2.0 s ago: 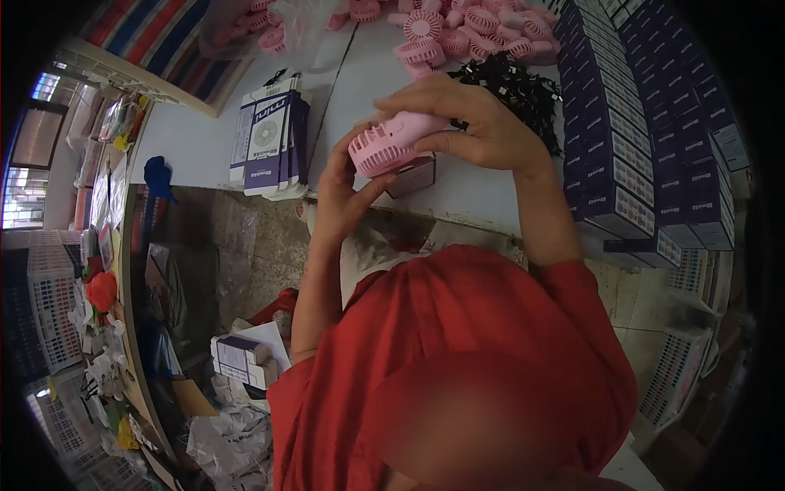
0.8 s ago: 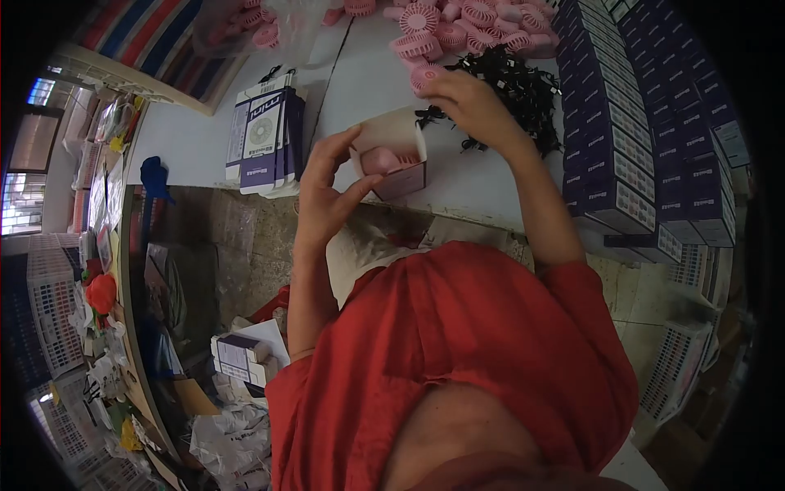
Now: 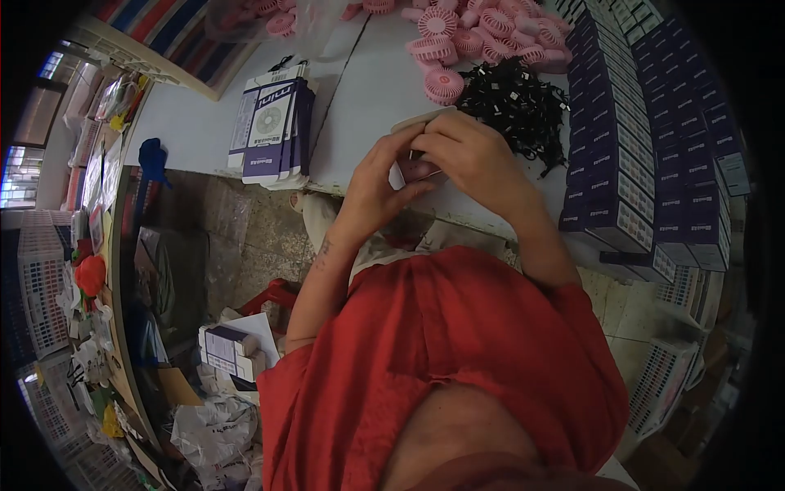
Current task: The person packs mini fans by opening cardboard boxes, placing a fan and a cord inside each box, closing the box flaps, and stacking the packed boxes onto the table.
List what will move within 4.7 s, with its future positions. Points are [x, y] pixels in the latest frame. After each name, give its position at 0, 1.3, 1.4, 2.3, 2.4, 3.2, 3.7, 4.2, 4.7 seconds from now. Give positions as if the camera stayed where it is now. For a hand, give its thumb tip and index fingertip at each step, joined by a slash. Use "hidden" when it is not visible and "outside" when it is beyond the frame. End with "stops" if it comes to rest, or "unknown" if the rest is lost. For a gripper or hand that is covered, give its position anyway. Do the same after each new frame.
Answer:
purple cardboard fan box: [417, 160] [426, 151] [429, 144] [428, 157] [430, 159] [429, 159] [504, 142] hidden hidden
pink mini fan: [418, 168] [437, 154] [436, 150] hidden hidden hidden hidden hidden hidden
left hand: [430, 189]/[418, 128] [425, 178]/[414, 112] [425, 171]/[412, 114] [417, 172]/[424, 156] [412, 174]/[424, 162] [439, 168]/[421, 134] [405, 155]/[396, 116] [406, 157]/[405, 145] [339, 120]/[329, 100]
right hand: [435, 153]/[424, 144] [457, 147]/[439, 136] [472, 124]/[465, 101] [450, 170]/[447, 156] [452, 172]/[449, 161] [449, 164]/[445, 127] [526, 183]/[541, 111] unknown

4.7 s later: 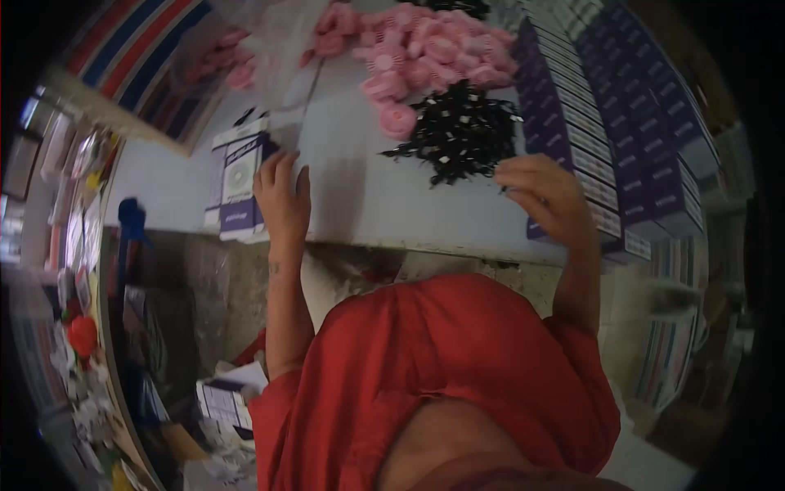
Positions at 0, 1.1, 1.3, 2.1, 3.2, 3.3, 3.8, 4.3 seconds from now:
purple cardboard fan box: [240, 180] [394, 163] [380, 180] [384, 185] [365, 163] [354, 188] [324, 199] [346, 176]
pink mini fan: [396, 119] [396, 119] [396, 119] [396, 119] [396, 119] [396, 119] [382, 113] [399, 87]
left hand: [304, 170]/[292, 152] [389, 186]/[358, 151] [369, 183]/[350, 158] [352, 171]/[356, 135] [333, 179]/[306, 138] [311, 173]/[290, 151] [271, 187]/[269, 174] [348, 176]/[314, 144]
right hand: [514, 191]/[502, 174] [387, 182]/[403, 130] [386, 187]/[392, 155] [409, 162]/[399, 152] [392, 165]/[376, 130] [380, 185]/[359, 150] [369, 141]/[372, 112] [435, 64]/[405, 53]

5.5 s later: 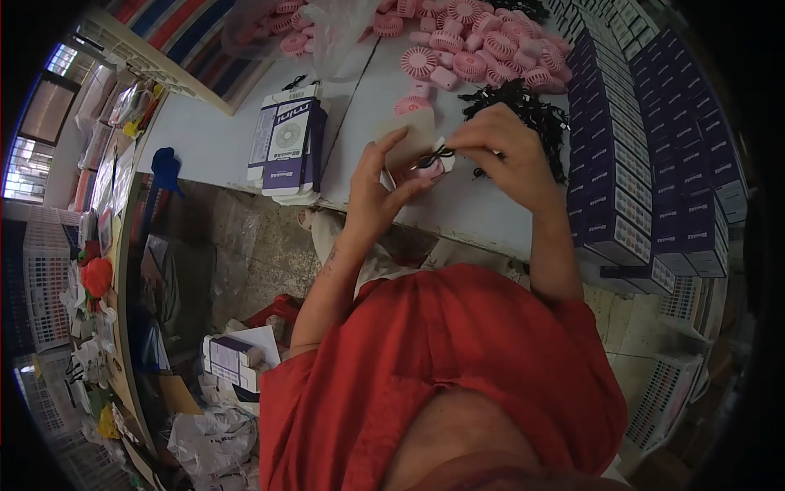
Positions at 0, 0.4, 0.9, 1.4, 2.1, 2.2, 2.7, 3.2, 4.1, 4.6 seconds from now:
purple cardboard fan box: [415, 157] [405, 154] [409, 158] [408, 165] [412, 169] [411, 169] [420, 168] [418, 171] [419, 171] [415, 181]
pink mini fan: [428, 169] [421, 172] [412, 172] [403, 172] hidden hidden hidden hidden hidden hidden
left hand: [428, 185]/[404, 130] [425, 191]/[401, 135] [419, 182]/[398, 130] [396, 155]/[381, 118] [405, 180]/[403, 165] [406, 184]/[406, 167] [415, 176]/[412, 154] [408, 190]/[414, 163] [420, 161]/[415, 153] [417, 184]/[418, 160]
right hand: [467, 153]/[456, 141] [432, 169]/[426, 164] [429, 170]/[405, 154] [423, 155]/[416, 135] [432, 175]/[428, 162] [433, 178]/[427, 165] [430, 181]/[429, 152] [427, 183]/[423, 157] [439, 156]/[436, 139] [434, 163]/[430, 153]

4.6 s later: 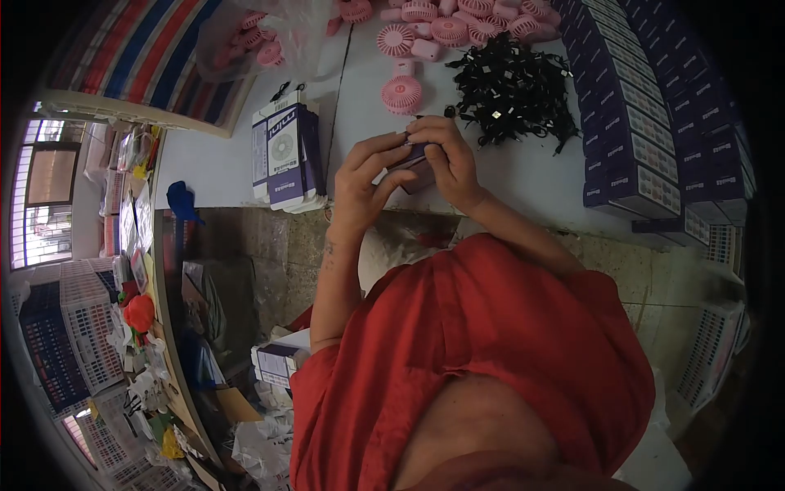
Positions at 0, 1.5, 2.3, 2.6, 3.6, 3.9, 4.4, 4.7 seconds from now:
purple cardboard fan box: [413, 166] [446, 168] hidden hidden [723, 187] stops
purple cardboard fan box: [282, 149] [282, 149] [282, 149] [282, 149] [288, 142] [284, 143] [273, 138] [374, 127]
left hand: [411, 171]/[405, 147] [409, 185]/[401, 130] [463, 151]/[460, 128] [477, 150]/[478, 132] [304, 114]/[280, 99] [304, 134]/[261, 123] [296, 134]/[232, 118] [386, 128]/[333, 92]
right hand: [423, 146]/[417, 136] [472, 191]/[468, 121] unknown

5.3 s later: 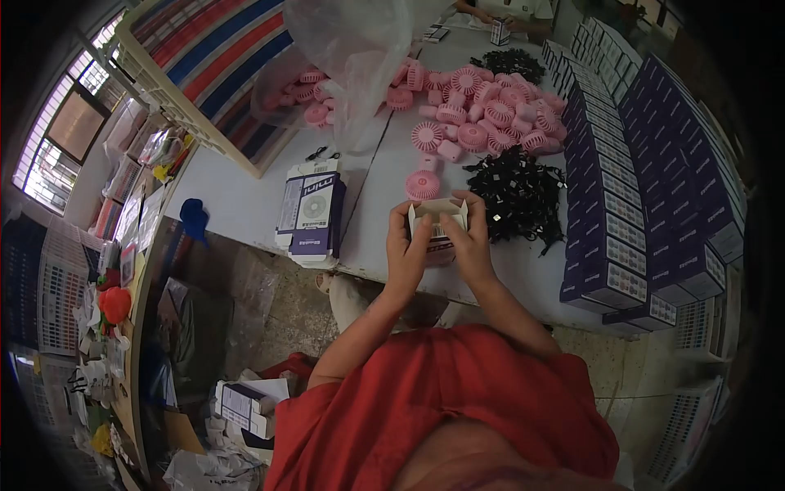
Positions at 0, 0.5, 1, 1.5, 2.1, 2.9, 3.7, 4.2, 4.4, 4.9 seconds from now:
purple cardboard fan box: [438, 230] [432, 228] [439, 234] [436, 238] [418, 227] [406, 251] [406, 251] [406, 251] [406, 251] [410, 257]
left hand: [428, 220]/[417, 202] [414, 213]/[416, 190] [425, 228]/[429, 192] [438, 265]/[426, 222] [381, 219]/[369, 194] unknown
right hand: [444, 217]/[455, 192] [446, 220]/[445, 213] [454, 217]/[446, 202] [442, 227]/[436, 210] [442, 230]/[431, 190] unknown

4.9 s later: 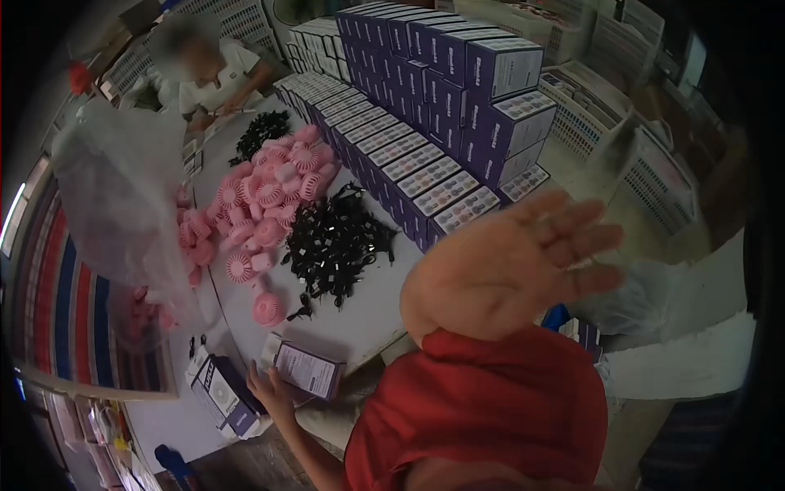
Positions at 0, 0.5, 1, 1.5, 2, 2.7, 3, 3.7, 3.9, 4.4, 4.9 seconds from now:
purple cardboard fan box: [304, 367] [283, 369] [273, 373] [267, 370] [275, 370] [282, 366] [278, 367] [272, 362] [271, 359] [279, 363] [280, 360]
pink mini fan: [266, 304] [261, 292] [265, 311] [288, 323] [249, 313] [289, 367] [289, 375] [284, 368] [283, 366] [280, 360] hidden
black cord: [300, 309] [300, 309] [300, 309] hidden hidden [287, 294] [287, 297] hidden hidden hidden hidden
left hand: [271, 368]/[254, 359] [256, 376]/[256, 376] [254, 384]/[240, 379] [232, 371]/[226, 365] [263, 376]/[236, 377] [284, 370]/[261, 369] [294, 372]/[260, 371] [304, 365]/[257, 360] [302, 364]/[256, 358] [271, 366]/[245, 362] [288, 370]/[274, 363]
right hand: [516, 284]/[601, 253] [245, 324]/[240, 303] [249, 298]/[241, 279] [253, 314]/[243, 305] [228, 298]/[222, 279] [281, 298]/[272, 291] [287, 304]/[276, 298] [291, 372]/[285, 369] [292, 363]/[287, 361] [282, 353]/[271, 342] [295, 353]/[283, 346]

